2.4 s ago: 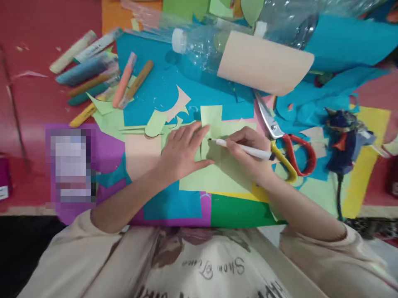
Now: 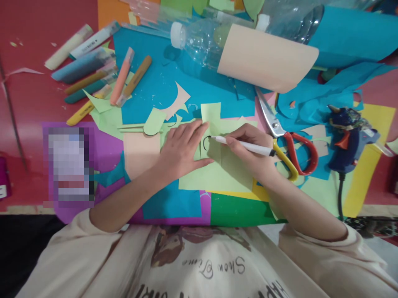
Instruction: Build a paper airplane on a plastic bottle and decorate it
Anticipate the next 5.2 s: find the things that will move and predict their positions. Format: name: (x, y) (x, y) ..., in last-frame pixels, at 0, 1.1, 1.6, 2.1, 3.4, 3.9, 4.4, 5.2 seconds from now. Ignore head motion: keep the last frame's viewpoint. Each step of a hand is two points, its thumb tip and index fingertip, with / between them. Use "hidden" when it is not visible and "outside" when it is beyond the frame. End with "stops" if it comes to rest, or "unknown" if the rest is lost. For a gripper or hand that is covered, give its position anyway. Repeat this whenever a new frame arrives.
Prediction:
white marker with black tip: (243, 145) (256, 145) (239, 155) (248, 154) (228, 141) (235, 156) (256, 149) (243, 151)
light green paper strip: (211, 133) (211, 133) (211, 133) (211, 133) (198, 125) (206, 132) (214, 124) (213, 125)
black marker cap: hidden hidden hidden hidden (216, 111) (227, 84) stops
left hand: (213, 160)/(208, 125) (211, 159)/(207, 125) (209, 156)/(207, 125) (209, 156)/(206, 124) (203, 145)/(196, 109) (207, 152)/(204, 120) (206, 156)/(208, 125) (211, 159)/(206, 124)
right hand: (224, 138)/(229, 147) (239, 140)/(244, 149) (221, 150)/(225, 158) (227, 148)/(234, 158) (213, 144)/(210, 130) (219, 154)/(213, 150) (234, 139)/(224, 138) (222, 146)/(222, 145)

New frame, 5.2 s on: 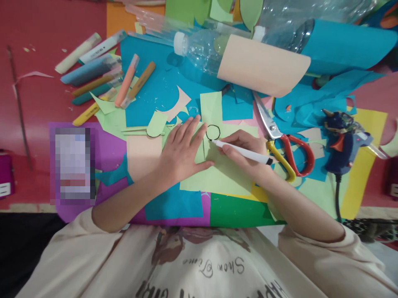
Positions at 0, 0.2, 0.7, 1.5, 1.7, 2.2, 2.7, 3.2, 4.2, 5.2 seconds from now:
white marker with black tip: (241, 151) (242, 151) (240, 151) (239, 153) (238, 155) (239, 156) (241, 157) (243, 157) (250, 147) (254, 150)
left hand: (211, 160)/(206, 126) (204, 150)/(206, 126) (203, 148)/(205, 126) (200, 142)/(205, 125) (200, 141)/(206, 126) (204, 146)/(205, 126) (204, 147)/(205, 125) (204, 146)/(205, 125) (205, 151)/(206, 126) (206, 151)/(204, 126)
right hand: (221, 147)/(221, 146) (222, 148)/(221, 147) (220, 147)/(217, 147) (218, 150)/(215, 154) (219, 152)/(216, 157) (220, 153)/(223, 163) (221, 156)/(232, 165) (224, 158)/(237, 165) (226, 142)/(225, 145) (232, 147)/(235, 154)

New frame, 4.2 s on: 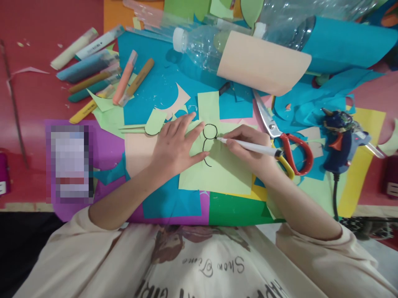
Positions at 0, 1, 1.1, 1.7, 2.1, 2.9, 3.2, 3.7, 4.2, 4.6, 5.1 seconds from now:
white marker with black tip: (249, 146) (253, 149) (253, 149) (256, 145) (251, 150) (252, 152) (243, 159) (248, 155) (253, 150) (270, 138) (265, 134)
light green paper strip: (210, 127) (210, 127) (210, 127) (206, 122) (206, 122) (206, 122) (206, 122) (206, 122) (206, 122) (209, 134) (214, 148)
left hand: (205, 150)/(205, 125) (205, 150)/(203, 125) (205, 150)/(204, 125) (205, 147)/(201, 121) (204, 147)/(202, 121) (205, 147)/(202, 120) (206, 148)/(202, 120) (205, 146)/(201, 120) (204, 147)/(200, 120) (208, 157)/(213, 138) (205, 171)/(215, 155)
right hand: (226, 141)/(224, 143) (231, 146)/(235, 153) (232, 146)/(235, 153) (233, 140)/(233, 146) (227, 145)/(230, 151) (228, 152)/(234, 160) (221, 158)/(226, 165) (225, 154)/(233, 162) (230, 148)/(235, 156) (243, 131)/(245, 141) (234, 131)/(236, 138)

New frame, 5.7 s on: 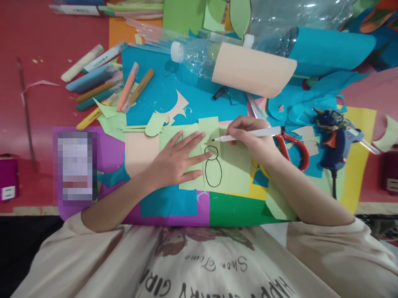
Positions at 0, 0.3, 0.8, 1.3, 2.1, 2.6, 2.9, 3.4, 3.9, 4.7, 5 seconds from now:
white marker with black tip: (249, 135) (240, 142) (239, 142) (239, 143) (236, 143) (234, 141) (234, 138) (236, 135) (240, 132) (247, 132) (249, 132)
left hand: (201, 170)/(212, 154) (205, 182)/(215, 163) (205, 183)/(214, 163) (205, 183)/(215, 163) (205, 182)/(217, 162) (206, 180)/(216, 161) (205, 181)/(216, 162) (206, 181)/(216, 162) (206, 180)/(215, 162) (203, 178)/(215, 162) (203, 178)/(215, 162)
right hand: (226, 131)/(228, 138) (218, 142)/(224, 148) (216, 143)/(222, 150) (218, 143)/(224, 150) (215, 144)/(219, 149) (213, 140)/(216, 144) (212, 138)/(215, 140) (215, 134)/(218, 133) (220, 129)/(223, 131) (228, 127)/(232, 133) (230, 127)/(236, 135)

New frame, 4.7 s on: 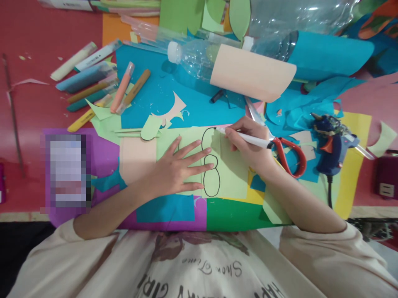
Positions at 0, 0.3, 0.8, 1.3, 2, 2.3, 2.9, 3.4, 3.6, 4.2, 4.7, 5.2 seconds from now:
white marker with black tip: (245, 137) (248, 138) (256, 140) (249, 144) (245, 153) (245, 153) (253, 142) (247, 141) (248, 143) (250, 145) (249, 146) (254, 140)
right hand: (226, 131)/(230, 138) (228, 132)/(235, 140) (234, 129)/(241, 140) (227, 137)/(224, 143) (218, 152)/(229, 155) (218, 151)/(227, 155) (228, 137)/(233, 139) (224, 138)/(229, 140) (226, 139)/(231, 143) (225, 143)/(232, 149) (224, 146)/(233, 152) (227, 142)/(231, 149)

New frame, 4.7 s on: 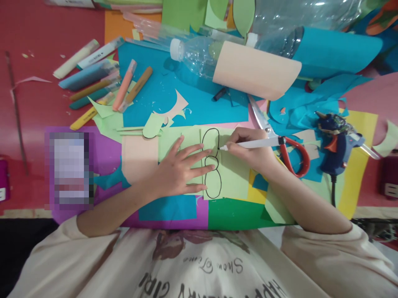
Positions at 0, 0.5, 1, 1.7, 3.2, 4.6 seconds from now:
white marker with black tip: (252, 144) (257, 138) (253, 141) (222, 117) (265, 131) (238, 144)
light green paper strip: (211, 162) (211, 162) (202, 146) (200, 142) (197, 136) (197, 133)
black marker cap: (220, 94) (220, 94) (220, 94) hidden (207, 141) (205, 144)
left hand: (206, 185)/(214, 168) (205, 185)/(213, 169) (197, 166)/(205, 152) (197, 166)/(205, 149) (212, 144)/(213, 137) (213, 151)/(214, 139)
right hand: (226, 144)/(236, 150) (229, 140)/(234, 147) (228, 128)/(219, 122) (213, 107)/(209, 109) (262, 113)/(235, 122) (223, 143)/(225, 149)

